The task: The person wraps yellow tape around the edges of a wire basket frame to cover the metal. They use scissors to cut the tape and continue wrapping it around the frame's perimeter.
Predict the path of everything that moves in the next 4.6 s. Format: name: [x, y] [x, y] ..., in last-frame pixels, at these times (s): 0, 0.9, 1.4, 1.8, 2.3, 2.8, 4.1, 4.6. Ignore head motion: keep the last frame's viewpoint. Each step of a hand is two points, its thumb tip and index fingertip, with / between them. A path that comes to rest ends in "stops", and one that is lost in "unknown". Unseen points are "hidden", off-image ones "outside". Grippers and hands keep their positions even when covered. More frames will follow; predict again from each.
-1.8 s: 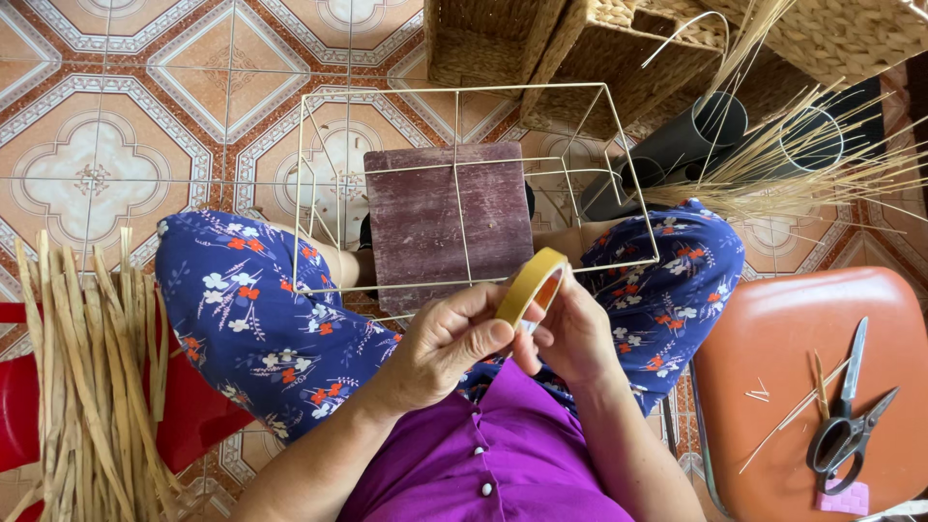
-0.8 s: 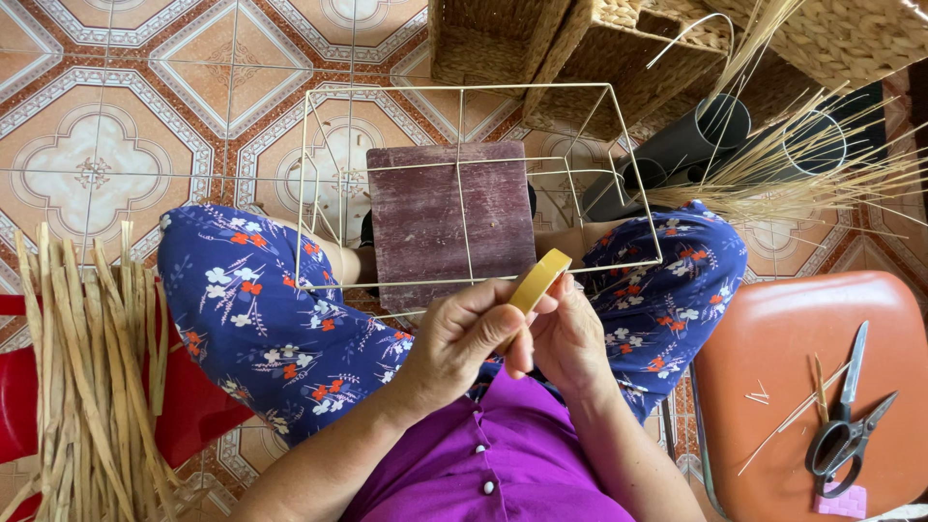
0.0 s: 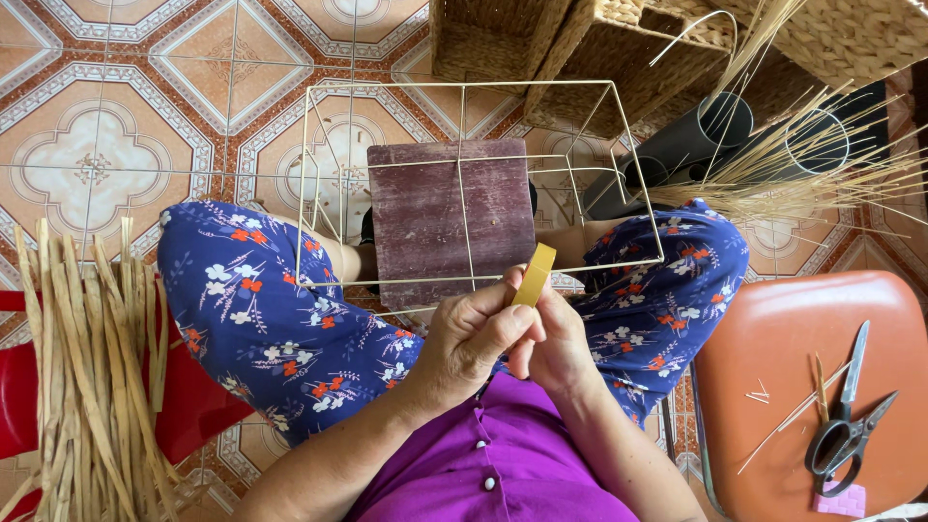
roll of yellow tape: [532, 281] [563, 306] [560, 303] [549, 299] [551, 299] [547, 299] [509, 279] [503, 270]
left hand: [528, 307]/[541, 333] [537, 350]/[573, 332] [543, 330]/[538, 346] [525, 334]/[544, 340] [526, 322]/[534, 338] [523, 322]/[535, 343] [499, 282]/[526, 272] [497, 288]/[515, 252]
right hand: [546, 274]/[514, 284] [572, 299]/[562, 286] [548, 288]/[543, 293] [546, 278]/[533, 282] [545, 279]/[537, 279] [543, 275]/[531, 279] [533, 285]/[541, 252] [514, 326]/[519, 304]

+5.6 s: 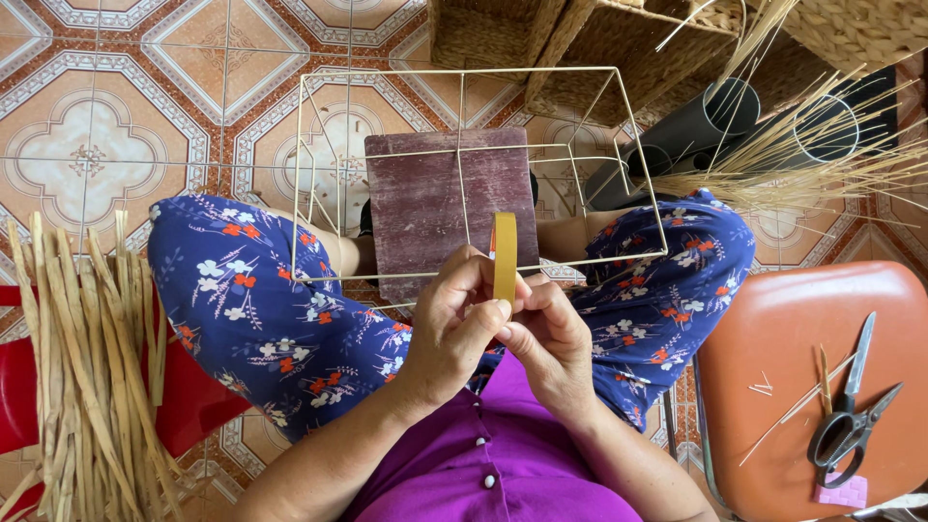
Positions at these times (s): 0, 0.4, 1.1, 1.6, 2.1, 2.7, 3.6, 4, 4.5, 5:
roll of yellow tape: [503, 261] [508, 260] [510, 255] [508, 259] [509, 262] [519, 241] [516, 236] stops
left hand: [505, 305]/[515, 303] [501, 292]/[506, 304] [516, 288]/[536, 270] [526, 326]/[508, 264] [522, 321]/[504, 304] [534, 300]/[522, 283] [528, 299]/[516, 279] stops
right hand: [498, 327]/[508, 312] [488, 332]/[499, 316] [508, 326]/[513, 311] [549, 298]/[542, 279] [540, 300]/[536, 272] [563, 273]/[550, 257] [556, 273]/[540, 256] [550, 277]/[539, 258] [550, 273]/[540, 254] [554, 274]/[550, 260]

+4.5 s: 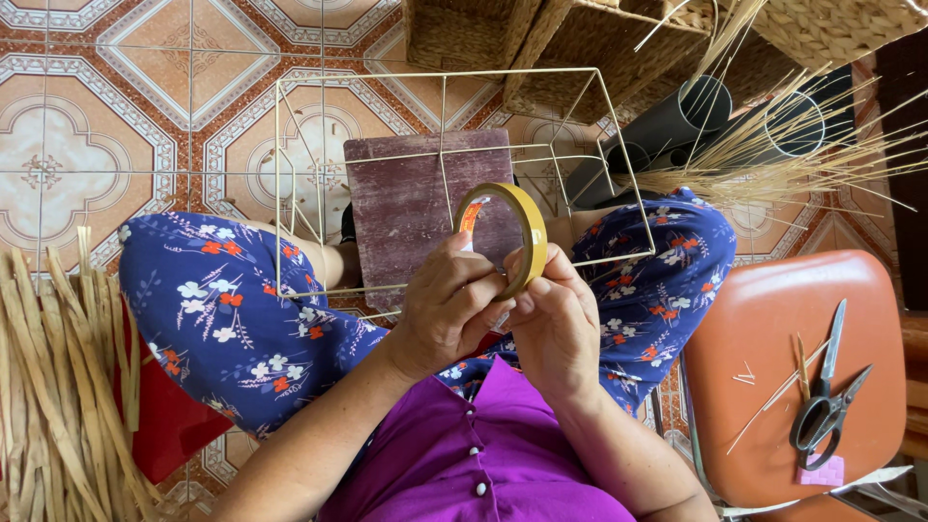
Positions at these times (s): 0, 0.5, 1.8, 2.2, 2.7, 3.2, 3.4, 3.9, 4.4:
roll of yellow tape: [500, 239] [502, 237] [504, 234] [505, 234] [504, 235] [501, 237] [495, 255] [493, 263] [492, 265]
left hand: [514, 299]/[503, 282] [516, 299]/[506, 280] [515, 292]/[505, 275] [515, 292]/[506, 272] [515, 293]/[506, 274] [505, 292]/[493, 278] [497, 300]/[488, 293] [509, 314]/[498, 298] [504, 317]/[494, 302]
right hand: [536, 277]/[525, 258] [539, 277]/[535, 263] [536, 278]/[528, 259] [527, 286]/[529, 260] [529, 283]/[526, 258] [539, 283]/[520, 254] [561, 270]/[567, 237] [527, 297]/[537, 281] [526, 306]/[542, 291]

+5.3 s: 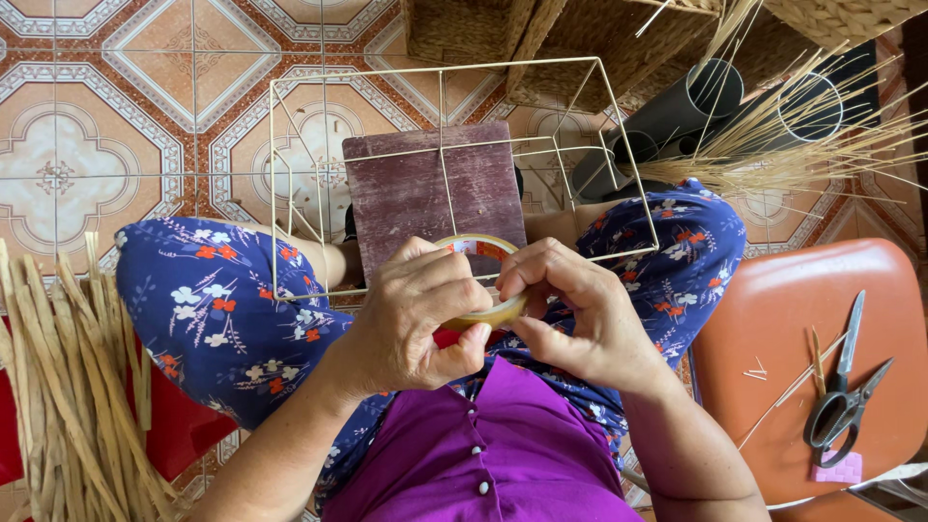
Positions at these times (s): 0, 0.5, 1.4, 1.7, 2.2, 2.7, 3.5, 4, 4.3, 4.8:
roll of yellow tape: [476, 280] [475, 280] [474, 276] [475, 274] [486, 283] [511, 247] [517, 248] [515, 251] [510, 256] [486, 270]
left hand: [483, 328]/[487, 312] [481, 326]/[479, 310] [483, 320]/[479, 310] [483, 321]/[476, 309] [465, 306]/[473, 289] [492, 296]/[476, 280] [491, 298]/[478, 282] [489, 294]/[473, 292] [496, 320]/[472, 294] [465, 338]/[444, 338]
right hand: [520, 324]/[515, 296] [526, 323]/[515, 297] [518, 308]/[513, 293] [517, 311]/[514, 289] [516, 322]/[513, 294] [504, 306]/[514, 276] [506, 305]/[518, 277] [501, 312]/[512, 284] [500, 317]/[515, 284] [485, 325]/[500, 295]

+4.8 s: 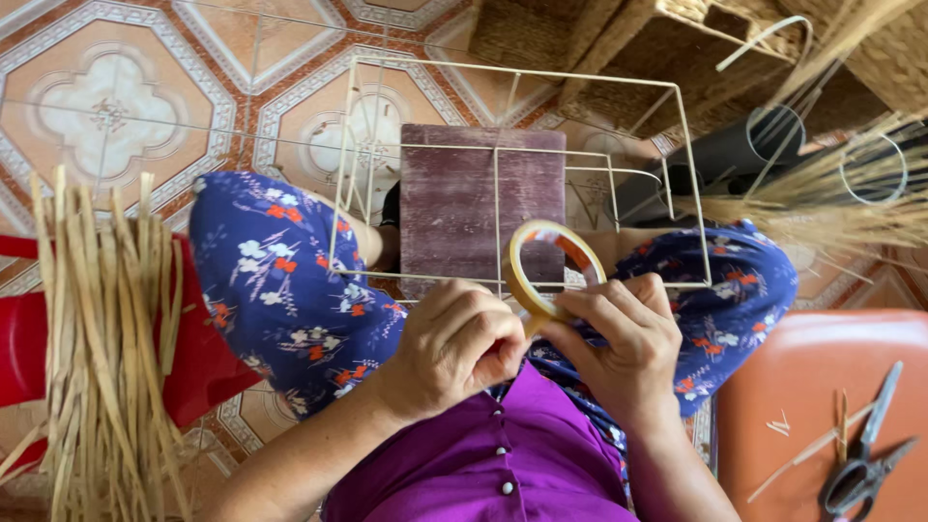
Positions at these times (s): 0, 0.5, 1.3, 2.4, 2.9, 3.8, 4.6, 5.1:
roll of yellow tape: [557, 271] [425, 300] [389, 287] [479, 267] [771, 280] [763, 259] [757, 251] [756, 250]
white wire basket frame: [508, 186] [508, 186] [508, 186] [508, 186] [508, 186] [508, 186] [506, 158] [507, 157]
left hand: [527, 334]/[512, 330] [357, 311]/[342, 310] [302, 260]/[282, 260] [348, 220]/[362, 218] [308, 218]/[317, 216] [313, 224]/[285, 206] [553, 258]/[546, 255] [678, 268]/[677, 268]
right hand: [540, 326]/[563, 299] [460, 333]/[460, 290] [406, 333]/[420, 291] [534, 293]/[515, 270] [758, 300]/[776, 289] [726, 268]/[741, 269] [723, 266]/[737, 267] [718, 270]/[734, 267]

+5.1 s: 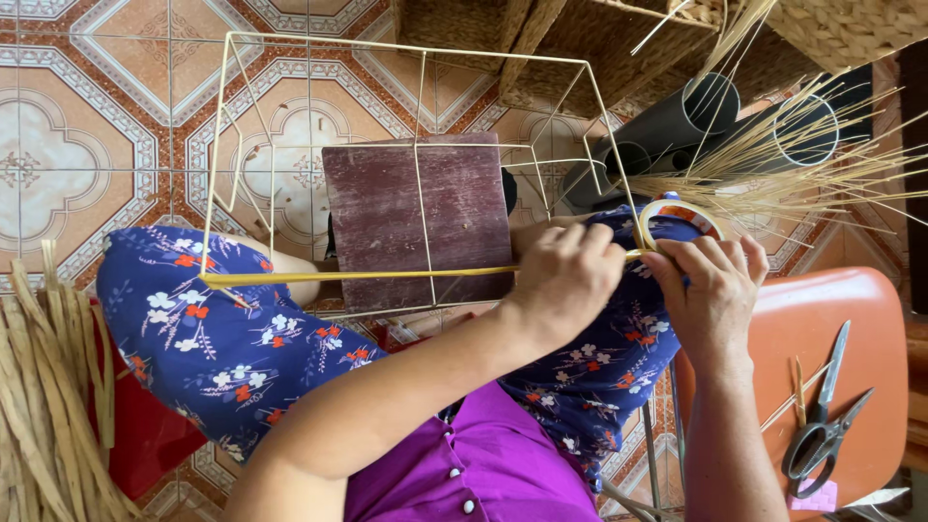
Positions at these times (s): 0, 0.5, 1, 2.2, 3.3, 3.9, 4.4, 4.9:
roll of yellow tape: [679, 229] [670, 222] [666, 221] [512, 411] [690, 327] [659, 295] [614, 302] [639, 302]
white wire basket frame: [422, 171] [406, 172] [406, 172] [408, 262] [406, 249] [409, 247] [392, 259] [401, 245]
left hand: [607, 258]/[606, 258] [520, 267]/[497, 262] [351, 266]/[348, 225] [438, 441]/[396, 414] [280, 416]/[274, 404] [306, 415]/[309, 389] [450, 382]/[447, 355] [644, 337]/[618, 324]
right hand: [647, 253]/[662, 248] [643, 249]/[658, 246] [638, 243]/[651, 235] [533, 480]/[536, 407] [674, 369]/[705, 357] [635, 334]/[639, 294] [591, 337]/[593, 299] [628, 333]/[647, 277]

